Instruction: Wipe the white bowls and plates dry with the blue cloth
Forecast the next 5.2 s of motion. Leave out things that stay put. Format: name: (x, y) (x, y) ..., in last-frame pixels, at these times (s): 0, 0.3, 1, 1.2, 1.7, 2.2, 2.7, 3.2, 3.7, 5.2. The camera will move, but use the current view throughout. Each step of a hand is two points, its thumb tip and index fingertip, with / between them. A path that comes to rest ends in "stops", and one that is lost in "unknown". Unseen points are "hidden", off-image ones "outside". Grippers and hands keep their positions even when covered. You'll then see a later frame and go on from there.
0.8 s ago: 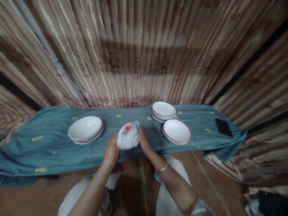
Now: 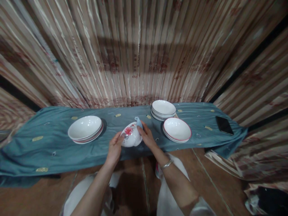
white bowl with red flower pattern: (131, 135) (128, 137) (125, 139) (124, 138) (129, 136) (126, 137) (128, 136) (126, 133) (125, 134) (123, 130)
blue cloth: (139, 122) (132, 125) (126, 127) (128, 126) (136, 122) (125, 132) (130, 125) (134, 124) (135, 126) (127, 139)
left hand: (127, 134)/(127, 132) (127, 135)/(126, 133) (121, 135)/(122, 136) (119, 135)/(120, 135) (121, 135)/(123, 136) (124, 134)/(125, 133) (124, 133)/(126, 132) (118, 131)/(122, 131) (115, 132)/(120, 130) (115, 131)/(121, 127)
right hand: (138, 127)/(138, 120) (132, 133)/(131, 122) (129, 134)/(125, 124) (132, 131)/(128, 123) (139, 125)/(135, 120) (128, 140)/(123, 129) (135, 128)/(130, 121) (137, 126)/(134, 121) (137, 128)/(135, 123) (126, 154)/(130, 138)

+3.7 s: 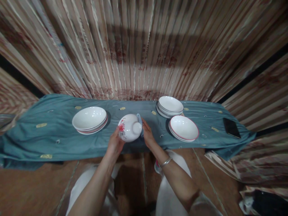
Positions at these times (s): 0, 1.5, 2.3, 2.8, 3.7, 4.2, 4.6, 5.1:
white bowl with red flower pattern: (130, 128) (128, 124) (131, 122) (134, 122) (131, 124) (129, 124) stops
blue cloth: (140, 121) (132, 133) (130, 131) (134, 124) (141, 124) (138, 126) (135, 130) (132, 131)
left hand: (120, 125)/(125, 123) (119, 124)/(126, 120) (123, 123)/(127, 124) (127, 123)/(131, 123) (124, 122)/(130, 119) (122, 122)/(128, 120) (121, 123)/(127, 119) (121, 122)/(127, 122)
right hand: (142, 123)/(140, 117) (130, 148)/(135, 132) (132, 140)/(127, 134) (139, 132)/(134, 125) (143, 128)/(142, 121) (138, 134)/(139, 125) (134, 139)/(135, 128) (133, 143)/(129, 133)

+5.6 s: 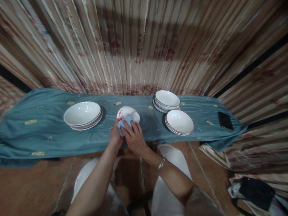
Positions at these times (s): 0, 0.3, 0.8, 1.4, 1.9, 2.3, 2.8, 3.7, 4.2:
white bowl with red flower pattern: (128, 116) (131, 116) (131, 123) (133, 121) (125, 119) (120, 116) (123, 116) (124, 117) (125, 117)
blue cloth: (125, 124) (126, 120) (134, 111) (142, 108) (139, 116) (132, 125) (129, 129) (129, 124) (134, 123)
left hand: (119, 119)/(121, 118) (119, 118)/(124, 118) (126, 120)/(130, 122) (122, 118)/(127, 118) (113, 118)/(121, 113) (109, 114)/(116, 109) (112, 115)/(121, 112) stops
right hand: (126, 135)/(120, 128) (126, 132)/(121, 124) (134, 120)/(132, 111) (144, 110)/(140, 108) (139, 115)/(135, 114) (130, 124)/(130, 124) (130, 123)/(128, 127) (133, 125)/(128, 119) (138, 127)/(132, 125)

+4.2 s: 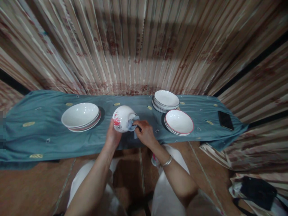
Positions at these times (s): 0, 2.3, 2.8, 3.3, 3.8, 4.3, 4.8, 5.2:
white bowl with red flower pattern: (123, 118) (137, 124) (135, 123) (132, 123) (135, 125) (155, 118) (183, 117) (182, 119)
blue cloth: (133, 124) (143, 131) (142, 135) (145, 133) (145, 134) (172, 116) (201, 117) (197, 119)
left hand: (113, 116)/(121, 113) (134, 126)/(135, 131) (140, 132)/(139, 135) (137, 133)/(137, 135) (136, 135)/(136, 128) (142, 122)/(138, 114) (168, 119)/(166, 110) (169, 121)/(166, 113)
right hand: (137, 128)/(131, 126) (146, 122)/(142, 126) (142, 124)/(141, 127) (145, 121)/(144, 128) (145, 125)/(143, 128) (170, 116)/(166, 119) (197, 117)/(195, 119) (195, 121)/(195, 121)

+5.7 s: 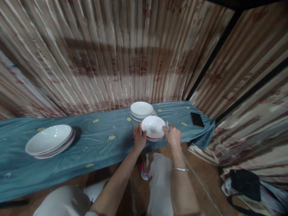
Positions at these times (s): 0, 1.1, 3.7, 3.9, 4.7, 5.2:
blue cloth: (167, 125) (118, 143) (112, 141) (119, 144) (107, 135) (107, 141)
white bowl: (49, 140) (49, 140) (96, 132) (105, 135) (107, 134) (108, 134)
left hand: (145, 131)/(141, 124) (116, 143)/(108, 136) (88, 141)/(79, 131) (97, 143)/(92, 133) unknown
right hand: (165, 127)/(167, 127) (117, 141)/(116, 138) (110, 132)/(112, 137) (117, 135)/(119, 141) (110, 135)/(110, 133) (110, 141)/(105, 141)

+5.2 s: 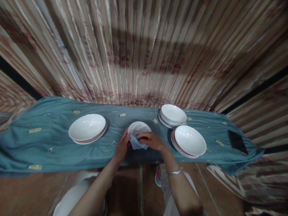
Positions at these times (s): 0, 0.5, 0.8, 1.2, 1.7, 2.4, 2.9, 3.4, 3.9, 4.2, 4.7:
blue cloth: (137, 140) (135, 140) (135, 134) (140, 134) (143, 135) (138, 140) (138, 131) (139, 131) (144, 128) (145, 132) (143, 137)
white bowl: (139, 133) (143, 135) (144, 136) stops
left hand: (130, 134)/(131, 128) (132, 133)/(135, 128) (134, 133)/(136, 128) (138, 135)/(137, 128) stops
right hand: (141, 141)/(135, 140) (135, 141)/(132, 137) (136, 136)/(134, 131) (142, 128)/(140, 127) (148, 136)/(145, 135) (141, 143)/(137, 142) (139, 134)/(137, 132) (141, 130)/(138, 129) (146, 127)/(143, 126) (150, 130)/(146, 129) (148, 142)/(146, 142)

